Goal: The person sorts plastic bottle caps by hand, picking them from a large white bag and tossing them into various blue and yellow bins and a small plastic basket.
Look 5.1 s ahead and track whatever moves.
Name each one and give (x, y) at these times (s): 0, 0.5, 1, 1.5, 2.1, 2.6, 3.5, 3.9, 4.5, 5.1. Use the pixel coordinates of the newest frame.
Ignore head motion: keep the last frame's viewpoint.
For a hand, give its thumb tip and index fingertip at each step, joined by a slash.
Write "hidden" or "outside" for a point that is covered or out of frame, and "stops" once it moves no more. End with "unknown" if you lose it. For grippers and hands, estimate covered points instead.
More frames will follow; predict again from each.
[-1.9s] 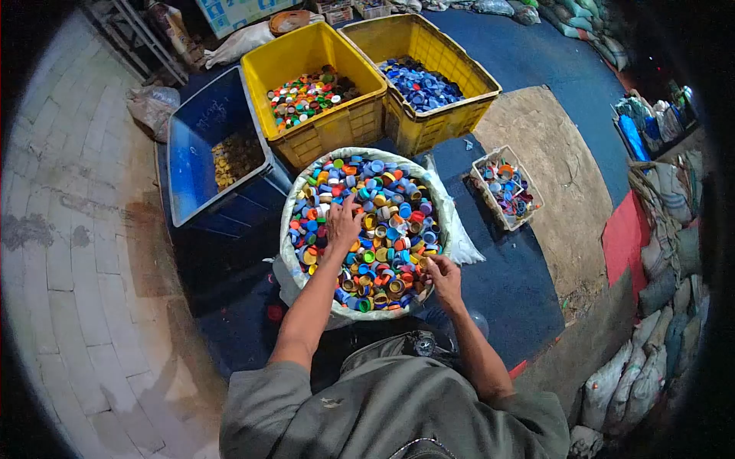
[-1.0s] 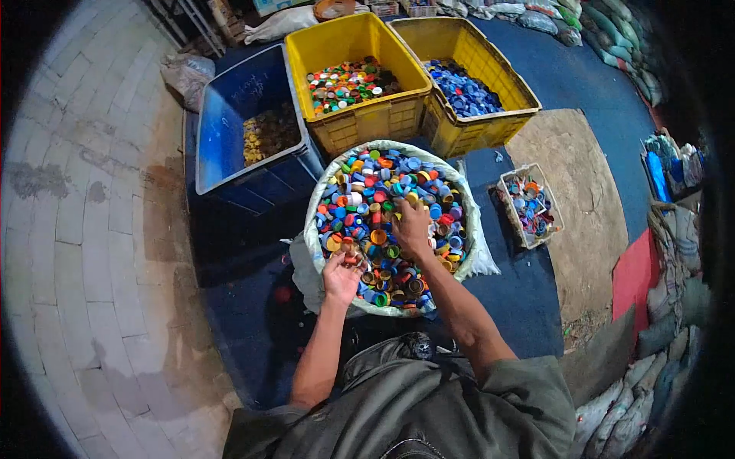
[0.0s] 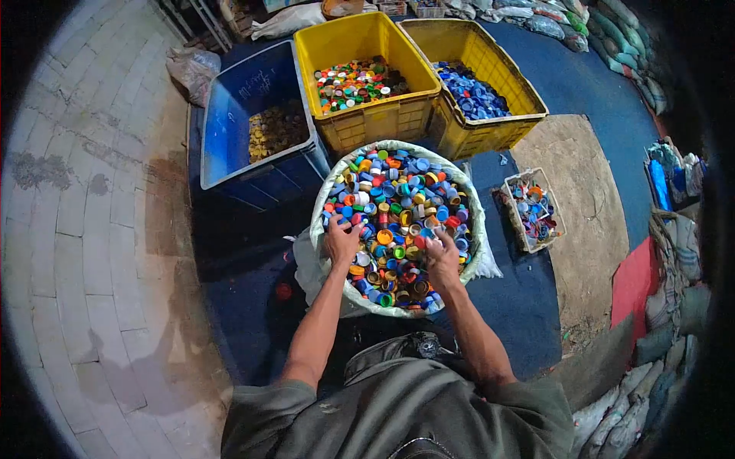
bunch of red bottle caps: hidden hidden (325, 257) (327, 286) (364, 265) (389, 262) (372, 188) hidden hidden hidden
orange bottle cap: (385, 236) (385, 236) (385, 236) (380, 235) (414, 231) (424, 248) (395, 181) hidden hidden hidden
left hand: (361, 225)/(340, 218) (359, 216)/(343, 214) (312, 245)/(326, 246) (316, 273)/(328, 270) (351, 252)/(366, 250) (375, 248)/(391, 248) (350, 177)/(370, 174) (314, 79)/(322, 82) (389, 219)/(370, 207) (389, 221)/(371, 211)
right hand: (428, 239)/(434, 232) (446, 260)/(437, 259) (393, 250)/(394, 229) (389, 241)/(383, 222) (425, 230)/(422, 219) (438, 244)/(425, 239) (400, 193)/(392, 181) (405, 81)/(402, 77) (464, 250)/(468, 238) (454, 275)/(461, 262)

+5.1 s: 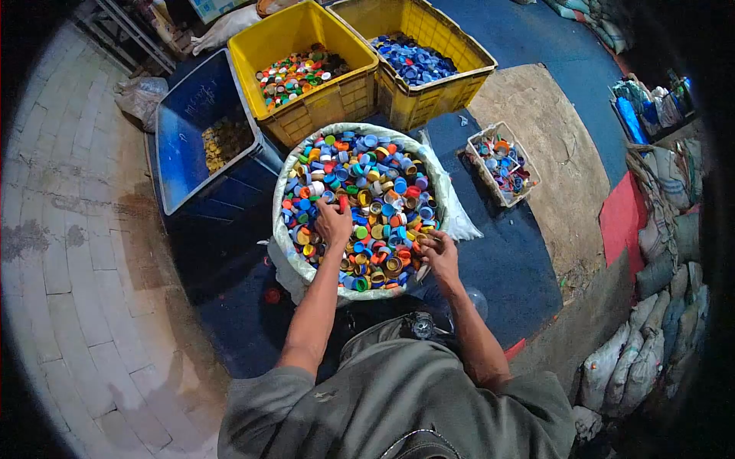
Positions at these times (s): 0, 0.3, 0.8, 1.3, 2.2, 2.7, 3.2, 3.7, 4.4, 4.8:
red oblong plastic piece: (343, 203) (341, 204) (344, 212) (336, 241) (380, 241) (515, 194) (504, 170) (471, 182) (472, 193) (519, 201)
large light blue lid: hidden hidden hidden hidden hidden hidden hidden (301, 235) (373, 189) (505, 188)
left hand: (347, 205)/(326, 199) (349, 211)/(329, 200) (349, 217)/(337, 206) (343, 243)/(336, 238) (392, 243)/(386, 240) (470, 211)/(460, 206) (304, 229)/(289, 231) (304, 238)/(294, 236) (371, 199)/(365, 194) (500, 192)/(496, 192)
right hand: (423, 246)/(428, 231) (398, 251)/(402, 241) (407, 211)/(402, 199) (393, 211)/(396, 206) (396, 257)/(399, 239) (524, 194)/(518, 190) (511, 170)/(505, 167) (475, 184)/(469, 178) (484, 194)/(471, 190) (535, 202)/(525, 196)

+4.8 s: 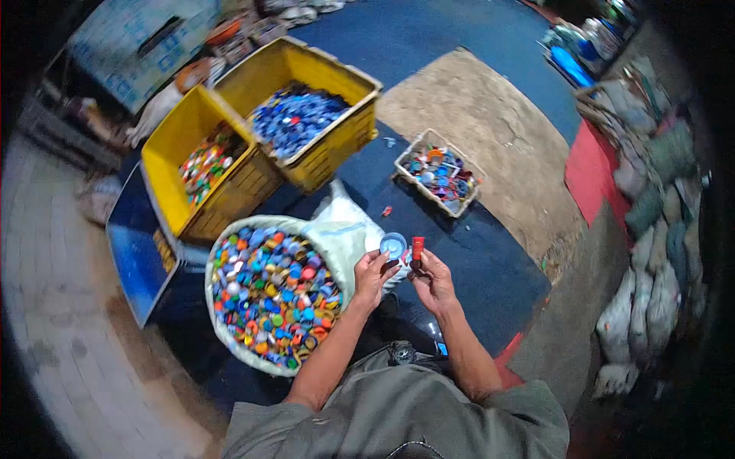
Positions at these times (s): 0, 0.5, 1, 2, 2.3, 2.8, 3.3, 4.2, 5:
red oblong plastic piece: (417, 251) (477, 202) hidden hidden hidden hidden hidden hidden hidden
large light blue lid: (393, 246) (461, 194) hidden hidden hidden hidden hidden hidden hidden
bunch of blue bottle caps: hidden hidden hidden hidden hidden (287, 302) (331, 318) (355, 311) (290, 252)
bunch of pale blue bottle caps: hidden hidden hidden hidden hidden hidden hidden (307, 306) (278, 353)
left hand: (386, 254)/(386, 252) (456, 199)/(458, 201) (390, 212)/(395, 218) (258, 364)/(275, 367) (259, 368)/(273, 370) (264, 353)/(262, 351) (285, 327)/(275, 321) (316, 303)/(301, 295) (270, 345)/(277, 346)
right hand: (427, 255)/(416, 249) (483, 205)/(476, 201) (466, 242)/(468, 248) (295, 307)/(295, 296) (286, 306)/(282, 287) (284, 308)/(287, 293) (338, 319)/(330, 307) (345, 302)/(348, 300) (287, 258)/(294, 246)

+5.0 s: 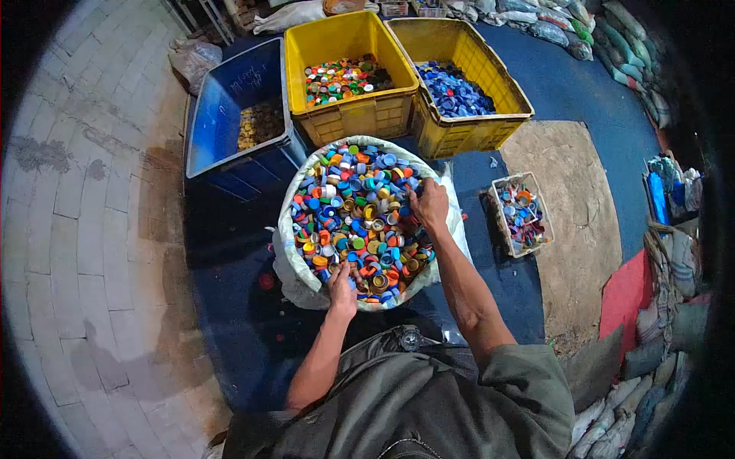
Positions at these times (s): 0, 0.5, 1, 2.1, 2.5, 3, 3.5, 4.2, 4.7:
bunch of blue bottle caps: (418, 189) (427, 201) (435, 245) (432, 249) (470, 132) hidden hidden hidden hidden
bunch of pale blue bottle caps: (349, 273) (353, 243) (370, 179) (391, 228) (445, 120) hidden hidden hidden hidden
left hand: (346, 261)/(352, 266) (361, 239)/(355, 236) (387, 178)/(373, 167) (386, 215)/(399, 214) (414, 94)/(447, 110) (351, 171)/(355, 170) (319, 263)/(314, 258) (392, 257)/(378, 243) (388, 263)/(395, 260)
right hand: (412, 193)/(425, 186) (420, 195)/(431, 192) (439, 234)/(434, 228) (443, 246)/(429, 232) (493, 144)/(494, 152) (465, 208)/(467, 202) (412, 255)/(418, 235) (402, 259)/(419, 227) (399, 277)/(410, 247)

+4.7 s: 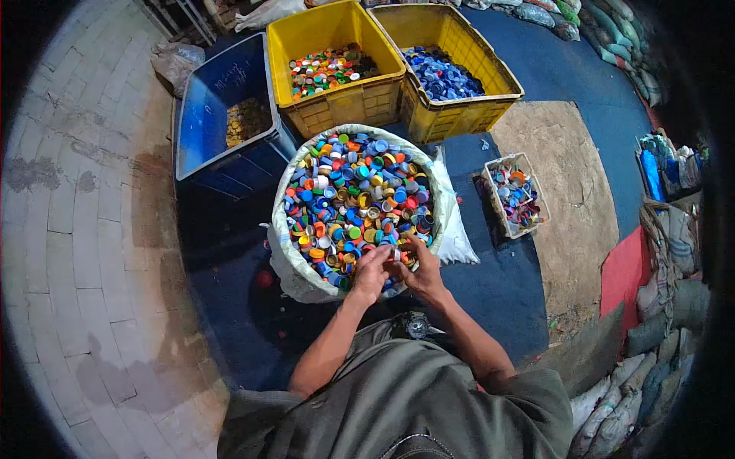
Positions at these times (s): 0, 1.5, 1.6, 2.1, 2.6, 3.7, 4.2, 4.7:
bunch of white bottle caps: hidden (381, 210) (369, 216) (322, 268) (319, 244) (335, 233) (348, 227) (336, 236)
bunch of white bottle caps: hidden hidden hidden hidden (386, 197) (406, 227) (416, 250) (400, 245)
left hand: (386, 251)/(393, 248) (384, 210)/(374, 206) (368, 216)/(362, 212) (311, 251)/(317, 255) (318, 244)/(316, 245) (343, 236)/(335, 220) (353, 231)/(348, 220) (324, 228)/(335, 225)
right hand: (399, 265)/(408, 233) (438, 235)/(430, 233) (416, 228)/(419, 225) (385, 203)/(379, 176) (391, 202)/(383, 179) (409, 227)/(407, 211) (424, 244)/(410, 228) (407, 232)/(395, 233)

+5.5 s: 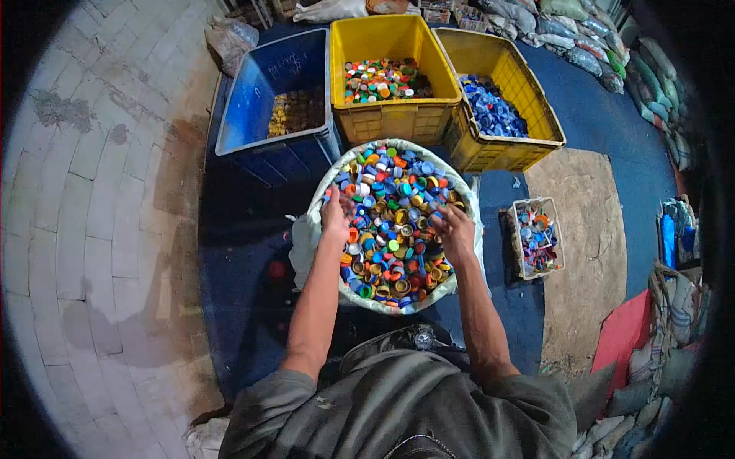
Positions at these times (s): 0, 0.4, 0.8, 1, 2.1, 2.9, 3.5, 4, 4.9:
light green bottle cap: (393, 246) (393, 246) (396, 246) (397, 245) hidden hidden hidden (361, 236) (353, 257)
left hand: (333, 185)/(343, 199) (392, 251)/(386, 231) (395, 252)/(394, 230) (397, 252)/(396, 232) (394, 192)/(392, 184) (424, 185)/(421, 164) (399, 177)/(398, 174) (349, 225)/(361, 217) (341, 240)/(356, 235)
right hand: (450, 207)/(448, 204) (459, 262)/(467, 244) (488, 264)/(483, 253) (510, 264)/(485, 247) (487, 246)/(488, 241) (469, 227)/(476, 219) (453, 222)/(459, 203) (447, 209)/(449, 200) (397, 213)/(408, 205)

